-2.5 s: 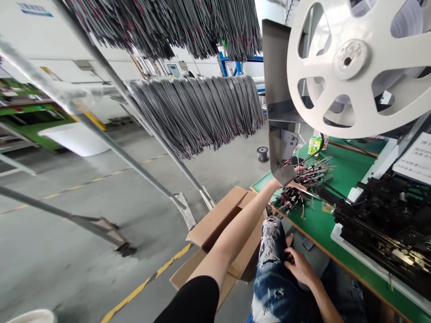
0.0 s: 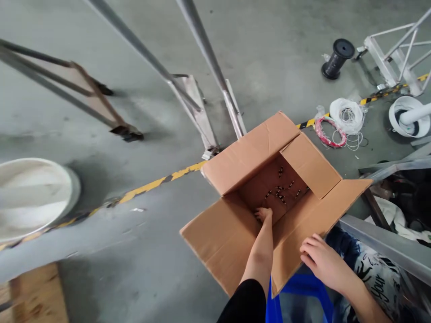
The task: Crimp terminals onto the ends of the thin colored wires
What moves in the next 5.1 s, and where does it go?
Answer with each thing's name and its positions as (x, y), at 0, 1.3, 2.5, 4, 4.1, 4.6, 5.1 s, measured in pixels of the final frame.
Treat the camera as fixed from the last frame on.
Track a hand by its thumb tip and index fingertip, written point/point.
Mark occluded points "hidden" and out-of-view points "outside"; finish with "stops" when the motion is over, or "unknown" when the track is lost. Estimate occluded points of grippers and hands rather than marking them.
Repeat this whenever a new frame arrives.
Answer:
brown cardboard box: (269, 202) (269, 186) (269, 188) (270, 203) stops
bunch of short colored wire harnesses: (283, 190) (291, 188) (285, 193) (195, 282) (352, 310) outside outside
left hand: (273, 203)/(267, 201) (295, 186)/(291, 181) (291, 196)/(290, 190) (263, 298)/(246, 283) unknown
right hand: (303, 252)/(301, 261) (300, 248)/(293, 248) (303, 243)/(296, 240) (304, 238)/(304, 231) (315, 256)/(314, 248) outside outside

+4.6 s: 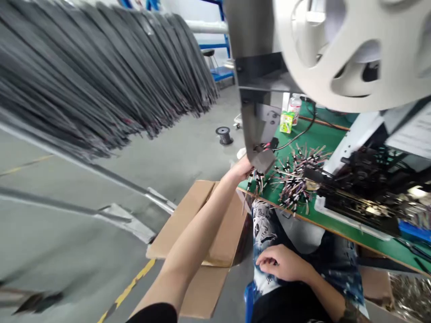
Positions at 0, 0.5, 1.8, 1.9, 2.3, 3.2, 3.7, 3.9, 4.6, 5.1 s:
bunch of short colored wire harnesses: (257, 172) (277, 172) hidden hidden hidden hidden hidden hidden hidden hidden
short multicolored wire harness: hidden hidden (306, 241) (323, 242) (365, 240) (393, 264) (363, 246) (362, 243) (360, 246) (360, 238)
left hand: (267, 155)/(266, 158) (292, 164)/(289, 151) (308, 249)/(294, 250) (333, 254)/(315, 254) (379, 231)/(363, 229) (396, 252)/(383, 249) (375, 234)/(359, 236) (371, 229)/(358, 231) (361, 240)/(362, 248) (362, 225)/(355, 232)
right hand: (262, 269)/(253, 271) (301, 278)/(291, 272) (317, 250)/(309, 237) (324, 241)/(316, 232) (357, 241)/(349, 235) (394, 266)/(374, 260) (359, 241)/(351, 239) (359, 241)/(355, 244) (358, 246)/(358, 254) (354, 237)/(349, 234)

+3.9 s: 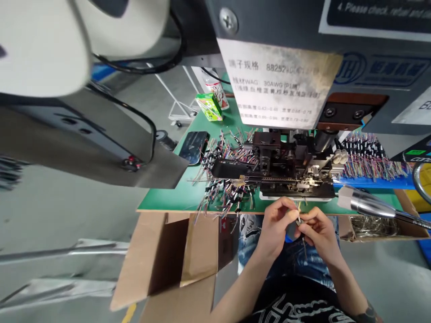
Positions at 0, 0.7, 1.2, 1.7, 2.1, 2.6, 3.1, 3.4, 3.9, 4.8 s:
short multicolored wire harness: (300, 224) (300, 227) (299, 219) (301, 217) (302, 219) (302, 208) stops
left hand: (303, 210)/(293, 215) (298, 222)/(299, 230) (295, 209)/(293, 216) (302, 221)/(301, 222) (313, 232)/(303, 228) (314, 216)/(306, 216) (310, 211)/(306, 212) (309, 211)/(305, 214) (314, 218)/(305, 218) (310, 219)/(302, 221)
right hand: (298, 222)/(300, 223) (298, 228)/(301, 233) (295, 219)/(293, 216) (300, 215)/(297, 212) (302, 210)/(301, 202) (302, 198)/(300, 194) (302, 191)/(297, 189) (302, 194)/(297, 191) (303, 195)/(299, 193) (303, 197)/(303, 196)

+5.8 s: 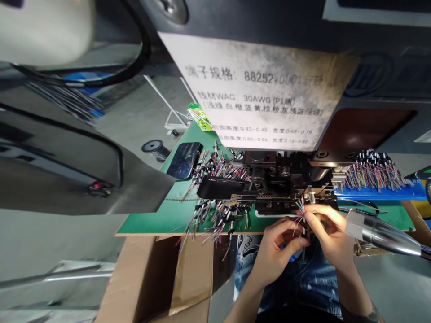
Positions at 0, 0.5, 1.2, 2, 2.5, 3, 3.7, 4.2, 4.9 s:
left hand: (313, 242)/(304, 241) (317, 242)/(306, 239) (314, 237)/(305, 239) (310, 238)/(302, 239) (307, 252)/(300, 249) (308, 235)/(304, 237) (305, 245)/(303, 242) (305, 240)/(302, 238) (302, 234)/(302, 234)
right hand: (304, 214)/(300, 212) (304, 213)/(303, 209) (304, 211)/(301, 208) (304, 211)/(297, 208) (305, 218)/(305, 226) (303, 211)/(299, 208) (305, 217)/(302, 214) (303, 211)/(297, 208) (306, 215)/(300, 213)

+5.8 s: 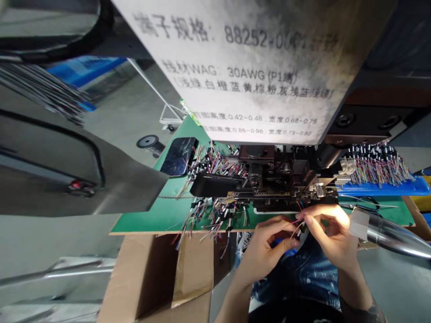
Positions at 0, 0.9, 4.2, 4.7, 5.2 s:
short multicolored wire harness: hidden hidden (267, 263) (318, 245) (320, 261)
left hand: (303, 238)/(302, 240) (300, 234)/(301, 235) (271, 286)/(252, 277) (319, 267)/(300, 259) (317, 246)/(307, 247)
right hand: (305, 217)/(302, 220) (304, 213)/(300, 214) (390, 250)/(386, 244) (311, 255)/(308, 257) (316, 272)/(307, 263)

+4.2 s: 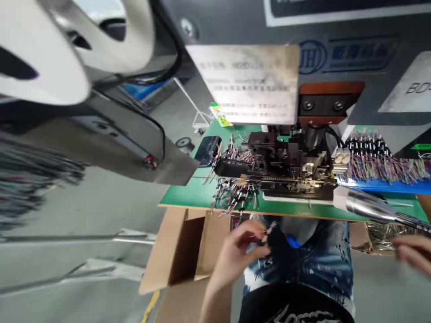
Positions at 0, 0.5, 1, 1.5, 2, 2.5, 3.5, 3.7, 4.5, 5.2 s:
short multicolored wire harness: (267, 236) (315, 229) (314, 242) (306, 235) (301, 233) (301, 229) (304, 222) (304, 221) (302, 223) (303, 207)
left hand: (268, 252)/(254, 246) (311, 244)/(298, 240) (310, 226)/(304, 230) (300, 230)/(302, 229) (304, 229)/(299, 234) (299, 219)/(296, 223) (299, 217)/(298, 224) (300, 219)/(297, 226) (309, 237)/(304, 237) (311, 214)/(309, 216)
right hand: (388, 241)/(387, 238) (307, 236)/(305, 240) (310, 251)/(305, 245) (299, 244)/(300, 236) (297, 237)/(299, 242) (299, 233)/(299, 237) (301, 227)/(295, 226) (302, 224)/(294, 224) (307, 215)/(307, 210) (303, 199)/(300, 197)

